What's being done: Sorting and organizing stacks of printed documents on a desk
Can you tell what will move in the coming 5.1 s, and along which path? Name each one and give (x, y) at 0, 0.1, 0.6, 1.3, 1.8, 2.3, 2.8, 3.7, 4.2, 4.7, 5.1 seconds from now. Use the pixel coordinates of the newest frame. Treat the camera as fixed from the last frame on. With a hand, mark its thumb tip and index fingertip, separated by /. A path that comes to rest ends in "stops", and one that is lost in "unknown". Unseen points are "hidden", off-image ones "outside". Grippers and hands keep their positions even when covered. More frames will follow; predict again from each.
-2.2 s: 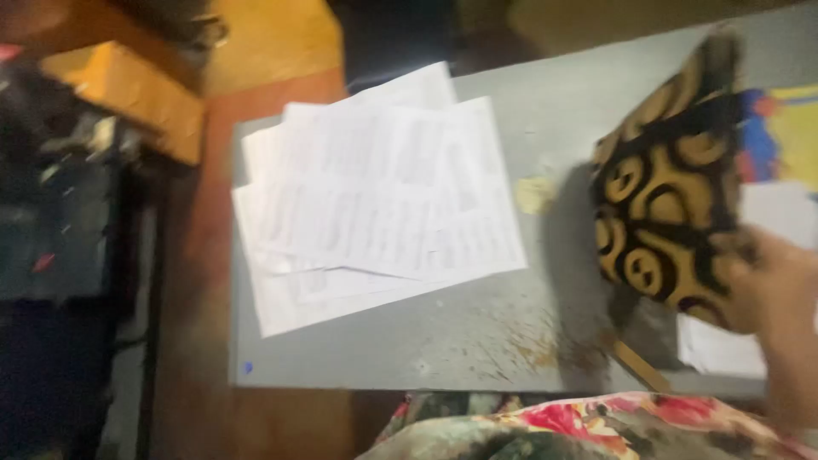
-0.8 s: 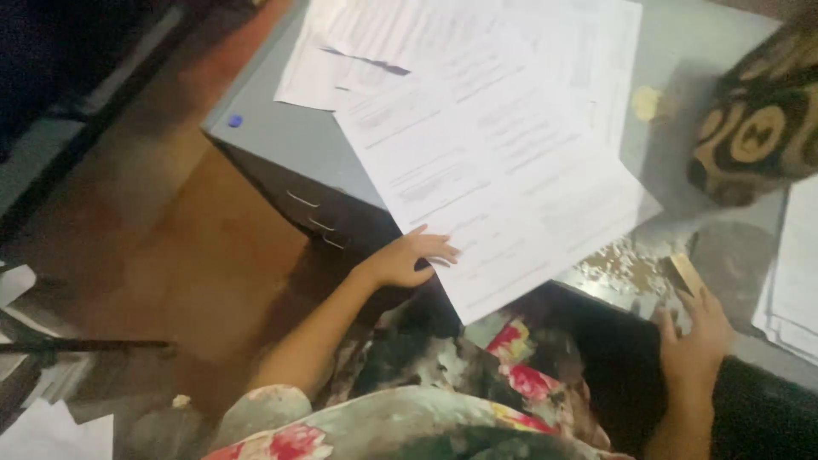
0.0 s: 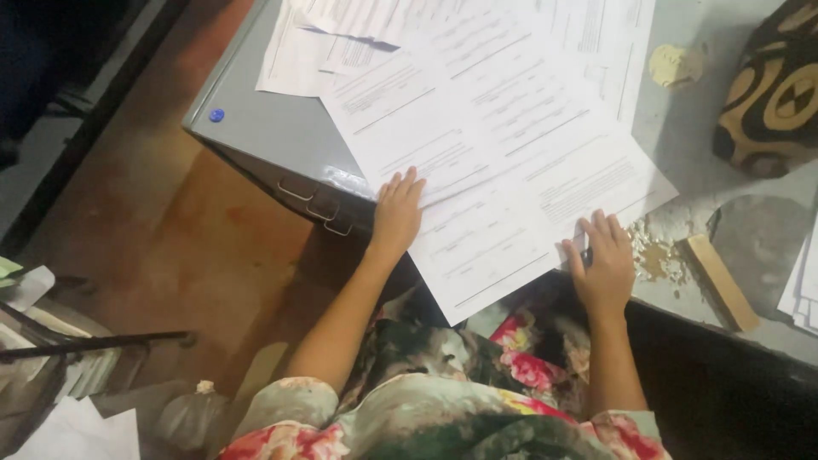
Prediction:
folded printed sheet: (511, 192) (521, 201) (524, 185) (536, 222) (530, 220) (544, 238) (548, 248) (555, 251) (554, 249) (548, 250) (558, 255)
left hand: (420, 210)/(425, 183) (417, 207)/(426, 186) (388, 190)/(394, 178) (484, 286)/(487, 273) (430, 215)/(405, 185) (468, 214)/(449, 177) (478, 208)/(454, 167) (480, 222)/(463, 162) (473, 215)/(464, 160) (494, 209)/(464, 160) (508, 221)/(473, 171)
right hand: (562, 245)/(582, 222) (563, 244)/(586, 223) (565, 242)/(594, 225) (516, 244)/(533, 235) (525, 245)/(530, 250) (504, 261)/(497, 240) (518, 261)/(510, 242) (544, 265)/(528, 256) (543, 265)/(528, 257) (565, 240)/(533, 222) (563, 245)/(540, 228)

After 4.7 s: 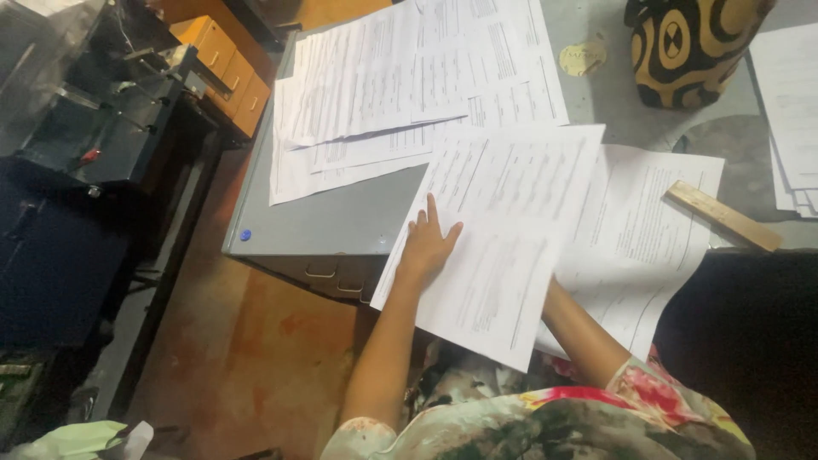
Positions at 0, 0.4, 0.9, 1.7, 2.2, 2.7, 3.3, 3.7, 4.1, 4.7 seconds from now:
wooden block: (723, 216) (723, 216) (723, 216) (723, 216) (723, 216) (723, 216) (723, 216) (723, 216) (723, 216) (683, 195)
folded printed sheet: (530, 243) (541, 243) (539, 246) (528, 240) (542, 214) (548, 210) (537, 206) (524, 195) (511, 198) (512, 203)
large printed sheet: hidden hidden hidden (369, 186) (341, 173) (341, 193) (353, 184) (339, 158) (332, 169) (332, 169)
left hand: (459, 223)/(426, 196) (475, 229)/(437, 202) (425, 234)/(419, 220) (305, 188)/(300, 186) (215, 132)/(211, 134) (252, 132)/(254, 131) (398, 289)/(408, 265) (277, 260)/(288, 241) (301, 289)/(294, 283) (465, 299)/(459, 296)
right hand: (544, 230)/(514, 226) (546, 235)/(522, 229) (577, 237)/(542, 231) (606, 235)/(607, 244) (635, 212)/(630, 212) (636, 211)/(635, 211) (594, 221)/(601, 201) (561, 226)/(574, 207) (549, 267)/(543, 255) (692, 194)/(696, 190)

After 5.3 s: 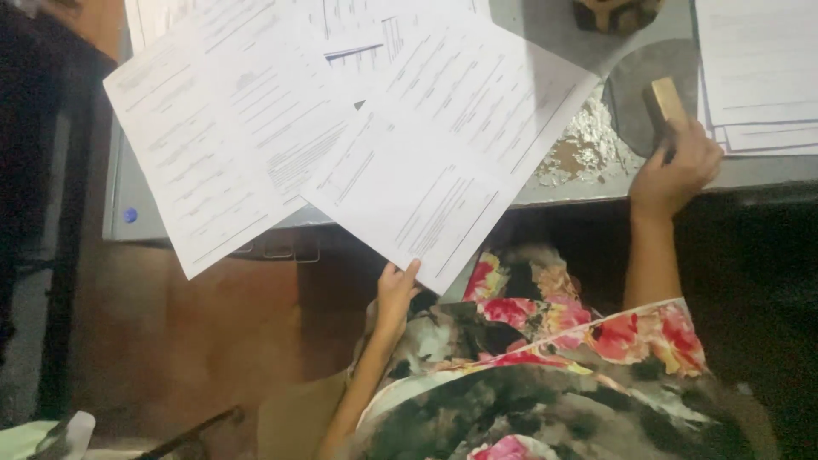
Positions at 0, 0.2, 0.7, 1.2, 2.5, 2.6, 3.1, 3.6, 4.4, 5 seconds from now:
wooden block: (670, 118) (674, 119) (673, 134) stops
folded printed sheet: (450, 151) (450, 149) (475, 176) (469, 162) (490, 116) (489, 111) (461, 113) (447, 116) (442, 122) (449, 119)
left hand: (415, 262)/(413, 255) (408, 263)/(405, 257) (385, 262)/(381, 251) (324, 223)/(343, 217) (486, 140)/(465, 98) (487, 131)/(464, 105) (441, 167)/(428, 163) (434, 221)/(424, 193) (441, 215)/(421, 189) (454, 219)/(432, 194)
right hand: (670, 145)/(672, 121) (674, 151)/(681, 123) (499, 260)/(481, 237) (473, 247)/(461, 235) (473, 95)/(467, 93) (476, 114)/(470, 111) (465, 170)/(465, 164) (436, 174)/(431, 151) (456, 166)/(449, 162) (457, 166)/(457, 161)

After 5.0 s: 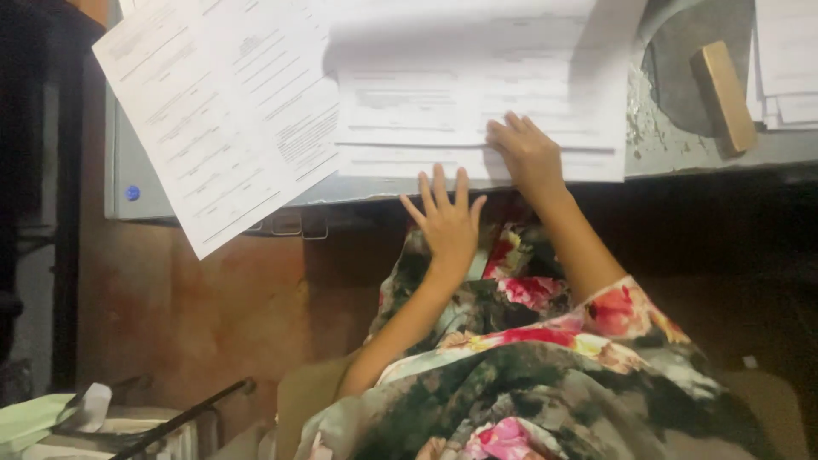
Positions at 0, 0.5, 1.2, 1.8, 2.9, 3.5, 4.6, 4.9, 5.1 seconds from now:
left hand: (485, 198)/(463, 171) (481, 199)/(453, 165) (471, 210)/(462, 173) (468, 213)/(462, 176) stops
right hand: (490, 140)/(490, 135) (493, 149)/(491, 142) (490, 164)/(483, 160) (487, 168)/(484, 166) stops

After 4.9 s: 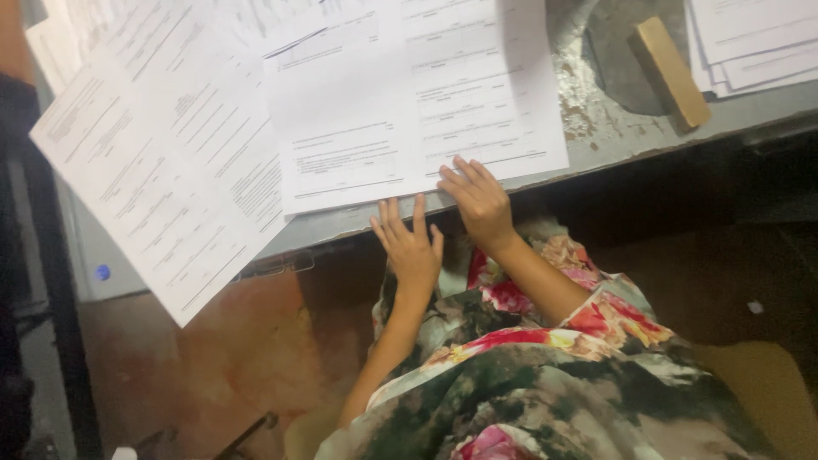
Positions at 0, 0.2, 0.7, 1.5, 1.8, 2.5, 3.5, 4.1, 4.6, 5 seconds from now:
folded printed sheet: (415, 100) (418, 99) (416, 94) (440, 136) (421, 160) (424, 138) (393, 85) (376, 89) (381, 76) (372, 81)
left hand: (431, 227)/(420, 196) (432, 226)/(418, 197) (402, 232)/(402, 228) (400, 209)/(401, 209) (339, 193)/(339, 194) (333, 156)/(326, 156) (298, 110)/(291, 109) (439, 78)/(445, 57) (458, 79)/(460, 65) (466, 90)/(456, 64)
right hand: (448, 185)/(437, 184) (445, 187)/(438, 183) (434, 205)/(440, 183) (431, 250)/(426, 242) (406, 230)/(384, 202) (381, 203)/(378, 165) (473, 100)/(478, 72) (461, 85)/(459, 56) (472, 156)/(466, 138) (561, 147)/(571, 131)

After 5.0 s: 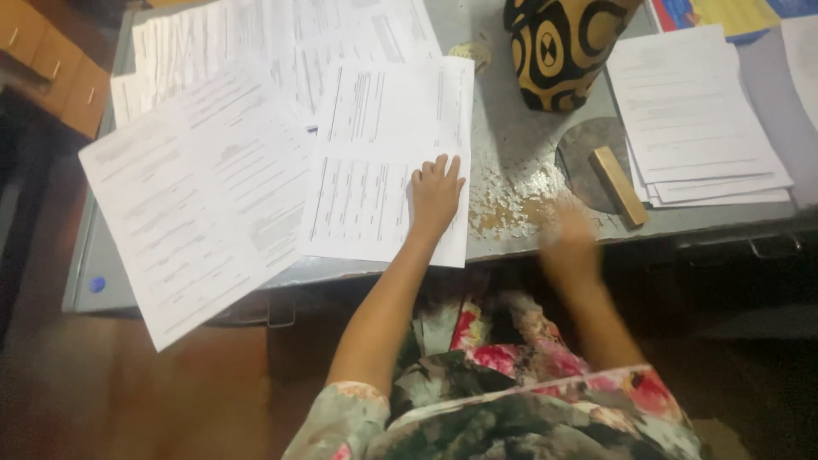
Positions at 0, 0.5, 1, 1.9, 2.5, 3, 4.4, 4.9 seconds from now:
wooden block: (619, 187) (467, 188) (487, 85) (476, 72) (505, 168) (474, 110) (494, 230) (487, 221)
left hand: (462, 178)/(457, 158) (463, 203)/(433, 156) (464, 201)/(456, 168) (464, 201)/(452, 169) (465, 188)/(454, 166) (476, 179)/(462, 154) (463, 171)/(462, 149) (471, 163)/(457, 142)
right hand: (533, 231)/(541, 219) (480, 197)/(474, 193) (500, 93)/(493, 92) (482, 90)/(471, 78) (502, 189)/(499, 172) (470, 127)/(464, 105) (501, 254)/(486, 235) (494, 241)/(478, 226)

